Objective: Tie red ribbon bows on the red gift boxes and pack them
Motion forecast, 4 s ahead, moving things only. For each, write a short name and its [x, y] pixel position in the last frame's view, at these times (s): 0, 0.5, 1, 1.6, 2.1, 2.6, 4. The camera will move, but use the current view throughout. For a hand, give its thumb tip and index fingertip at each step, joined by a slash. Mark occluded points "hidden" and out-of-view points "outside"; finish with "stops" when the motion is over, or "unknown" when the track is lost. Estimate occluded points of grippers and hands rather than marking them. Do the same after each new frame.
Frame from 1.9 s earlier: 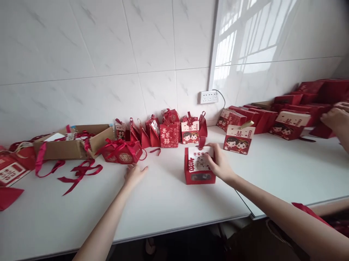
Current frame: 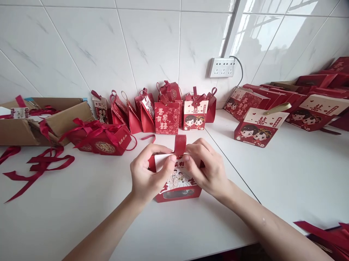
red gift box with window and white illustrated flap: [177, 178] [178, 179] [185, 152] [186, 141] [177, 152] [177, 157] [179, 178]
left hand: [173, 155]/[170, 155] [173, 155]/[171, 157] [179, 162]/[158, 130] [182, 162]/[161, 135] [170, 145]/[154, 128] [141, 135]/[157, 136] [176, 153]/[172, 158]
right hand: [186, 155]/[182, 157] [185, 154]/[190, 163] [212, 129]/[210, 136] [209, 127]/[203, 137] [188, 141]/[182, 143] [187, 140]/[185, 145] [186, 156]/[186, 159]

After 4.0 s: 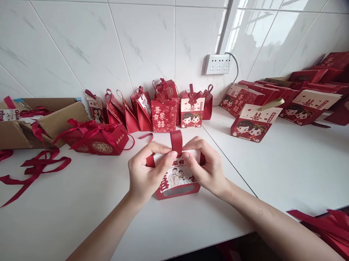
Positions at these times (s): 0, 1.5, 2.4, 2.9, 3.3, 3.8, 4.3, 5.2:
red gift box with window and white illustrated flap: [177, 175] [178, 176] [197, 145] [179, 175] [177, 178] [178, 179] [195, 144] [183, 146]
left hand: [174, 151]/[169, 156] [170, 154]/[182, 147] [192, 173]/[174, 139] [175, 152]/[172, 142] [176, 155]/[174, 154] [174, 154]/[171, 159] [186, 162]/[175, 137] [157, 136]/[164, 137]
right hand: [183, 153]/[184, 156] [183, 152]/[185, 156] [223, 120]/[221, 127] [184, 149]/[186, 148] [183, 154]/[185, 154] [183, 154]/[185, 160] [222, 122]/[223, 128] [213, 120]/[205, 125]

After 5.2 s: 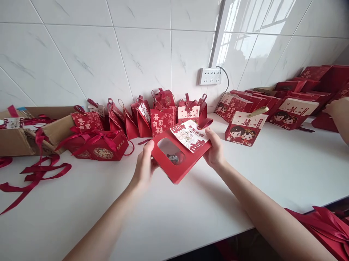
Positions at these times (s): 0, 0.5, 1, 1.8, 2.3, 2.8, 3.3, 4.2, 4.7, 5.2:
red gift box with window and white illustrated flap: [181, 150] [181, 153] [194, 158] [191, 165] [184, 149] [191, 147] [191, 150] [194, 149] [195, 151] [195, 153]
left hand: [157, 141]/[163, 143] [161, 142]/[177, 151] [183, 165]/[187, 159] [185, 186]/[185, 159] [179, 161]/[169, 141] [182, 167]/[170, 144] [178, 168]/[168, 143] [185, 172]/[182, 160] [186, 173]/[178, 163] [188, 176]/[178, 164]
right hand: [207, 127]/[200, 131] [199, 129]/[194, 132] [198, 129]/[194, 134] [207, 128]/[208, 144] [207, 123]/[199, 129] [208, 130]/[208, 135] [206, 128]/[205, 133] [222, 117]/[203, 125] [217, 117]/[209, 123] [207, 123]/[207, 127]

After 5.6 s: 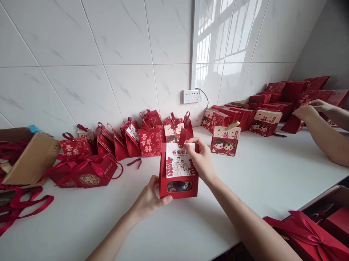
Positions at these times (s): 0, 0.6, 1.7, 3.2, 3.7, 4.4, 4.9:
red gift box with window and white illustrated flap: [179, 171] [179, 171] [159, 160] [166, 167] [167, 169] [161, 171] [161, 174]
left hand: [173, 195]/[166, 184] [173, 195]/[165, 185] [151, 175]/[134, 157] outside unknown
right hand: [185, 143]/[187, 145] [185, 144]/[188, 146] [181, 148]/[181, 148] [176, 154]/[177, 155] [176, 156]/[178, 157] [173, 157]/[175, 158] [169, 160]/[173, 162]

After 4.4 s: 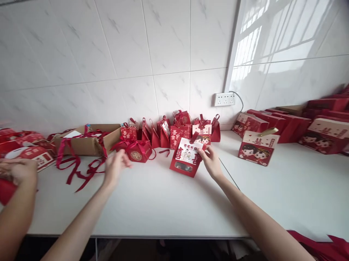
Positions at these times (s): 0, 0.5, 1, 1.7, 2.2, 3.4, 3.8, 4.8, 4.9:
red gift box with window and white illustrated flap: [187, 157] [186, 160] [187, 163] [188, 163] [189, 164] [187, 164] [187, 163] [193, 155] [193, 155]
left hand: [125, 148]/[128, 154] [178, 158]/[175, 152] [181, 161]/[178, 157] [181, 163]/[179, 157] [182, 164]/[179, 158] [180, 162]/[179, 157] [180, 161]/[179, 157] [190, 175]/[182, 151] [192, 177]/[181, 150]
right hand: [199, 148]/[200, 150] [195, 150]/[198, 153] [194, 152]/[196, 150] [194, 152]/[196, 151] [193, 152]/[196, 151] [194, 152]/[195, 150] [194, 151]/[195, 150] [205, 146]/[198, 146] [205, 147]/[200, 147]

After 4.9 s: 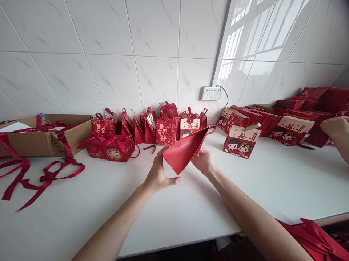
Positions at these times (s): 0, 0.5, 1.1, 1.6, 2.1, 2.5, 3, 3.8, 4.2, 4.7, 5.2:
red gift box with window and white illustrated flap: [183, 152] [176, 144] [177, 145] [182, 153] [175, 148] [174, 149] [177, 142] [183, 149] [181, 152] [181, 147] [182, 155]
left hand: [181, 177]/[169, 147] [162, 151]/[166, 149] [170, 158]/[158, 145] [172, 167]/[161, 147] [157, 147]/[162, 150] [168, 154]/[164, 157] [165, 152]/[165, 148] unknown
right hand: [195, 143]/[189, 143] [194, 141]/[189, 145] [189, 145]/[187, 145] [193, 149]/[194, 142] [188, 143]/[186, 143] [188, 146]/[186, 148] [194, 140]/[191, 139] [201, 140]/[200, 136] [198, 144]/[198, 139] [201, 141]/[198, 138] [193, 151]/[192, 142]

